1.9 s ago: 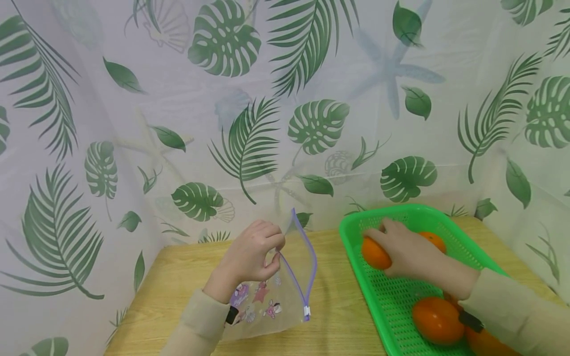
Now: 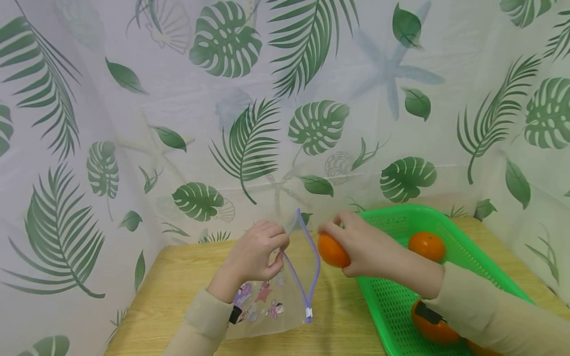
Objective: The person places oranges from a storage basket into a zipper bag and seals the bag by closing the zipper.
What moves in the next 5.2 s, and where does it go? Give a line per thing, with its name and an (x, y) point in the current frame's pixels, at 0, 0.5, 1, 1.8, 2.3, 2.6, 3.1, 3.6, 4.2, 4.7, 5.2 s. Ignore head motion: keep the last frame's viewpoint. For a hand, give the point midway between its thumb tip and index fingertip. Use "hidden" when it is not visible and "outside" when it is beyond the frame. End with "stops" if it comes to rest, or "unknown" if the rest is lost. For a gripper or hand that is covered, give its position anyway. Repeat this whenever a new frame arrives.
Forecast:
orange: (336, 248) (325, 248) (318, 252) (320, 258) (316, 273) (270, 285) (270, 285) (271, 285) stops
right hand: (338, 246) (329, 246) (323, 248) (323, 253) (324, 251) (326, 249) (330, 249) (341, 249) (349, 247) (359, 245) (372, 245)

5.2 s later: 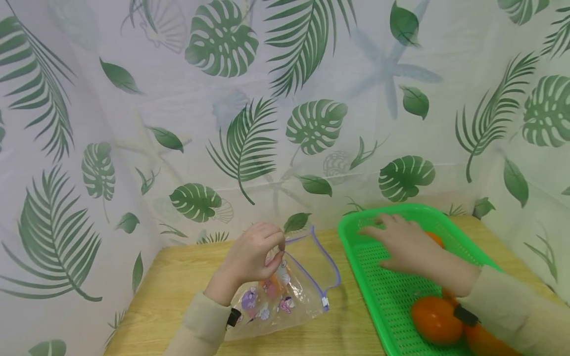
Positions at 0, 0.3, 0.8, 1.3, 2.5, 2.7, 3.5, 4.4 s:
orange: (433, 242) (433, 242) (433, 242) (433, 242) (421, 248) stops
right hand: (370, 245) (379, 243) (389, 236) (398, 236) (412, 243) stops

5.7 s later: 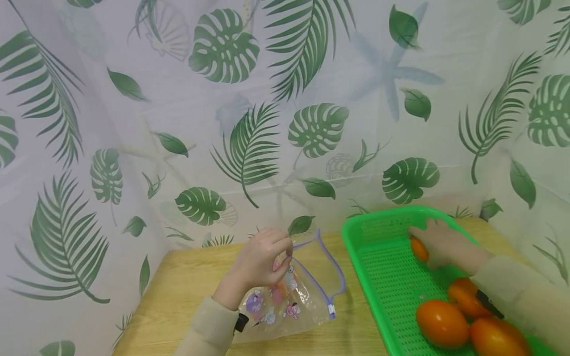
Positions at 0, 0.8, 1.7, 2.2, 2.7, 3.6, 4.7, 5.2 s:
orange: (425, 248) (410, 248) (395, 251) (385, 250) (374, 252) (361, 257) (343, 269) (339, 273)
right hand: (419, 244) (404, 245) (390, 248) (380, 248) (370, 251) (358, 255) (341, 267) (336, 272)

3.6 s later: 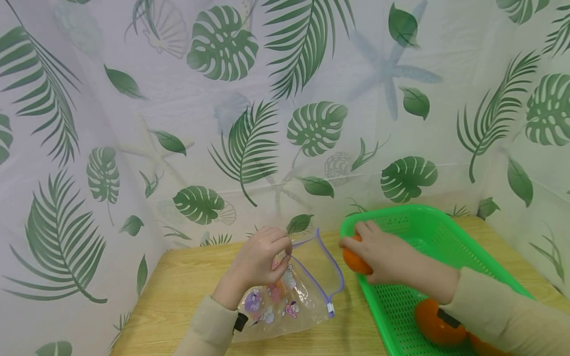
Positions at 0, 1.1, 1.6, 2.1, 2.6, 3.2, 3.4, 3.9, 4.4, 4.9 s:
clear zipper bag with purple zip and cartoon prints: (290, 294) (290, 294) (290, 294) (288, 293) (286, 292) (284, 290) (284, 288) stops
orange: (278, 290) (279, 290) (278, 290) (277, 289) (275, 288) (274, 286) (272, 286) (268, 287) (263, 293) (264, 292)
orange: (360, 256) (342, 268) (338, 272) (334, 274) (331, 274) (330, 276) (329, 277) (283, 285) (270, 284) (270, 283)
left hand: (296, 249) (295, 249) (295, 249) (293, 247) (291, 246) (289, 243) (289, 242) (285, 240) stops
right hand: (356, 254) (340, 266) (335, 270) (331, 273) (331, 273) (330, 274) (328, 271) (330, 268) (344, 264) (354, 262)

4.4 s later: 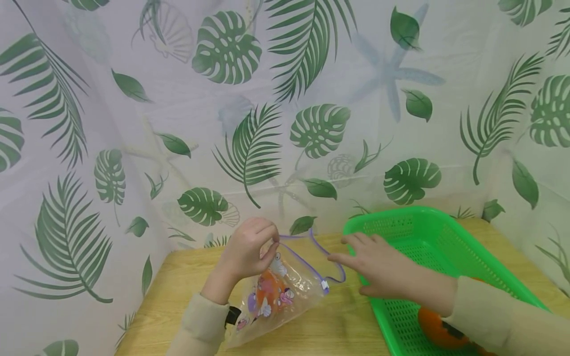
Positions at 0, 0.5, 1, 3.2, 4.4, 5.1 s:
right hand: (347, 265) (357, 264) (365, 269) (412, 297) (418, 312) unknown

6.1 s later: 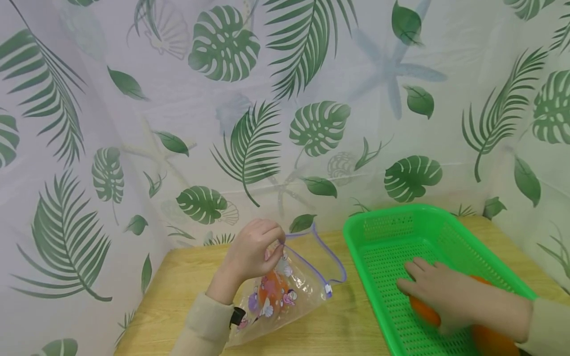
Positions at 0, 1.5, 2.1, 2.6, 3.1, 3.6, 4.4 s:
orange: (434, 305) (408, 271) (390, 266) (381, 263) (371, 258) (366, 258) (347, 257)
right hand: (419, 298) (394, 269) (380, 264) (371, 260) (362, 257) (358, 257) (343, 260)

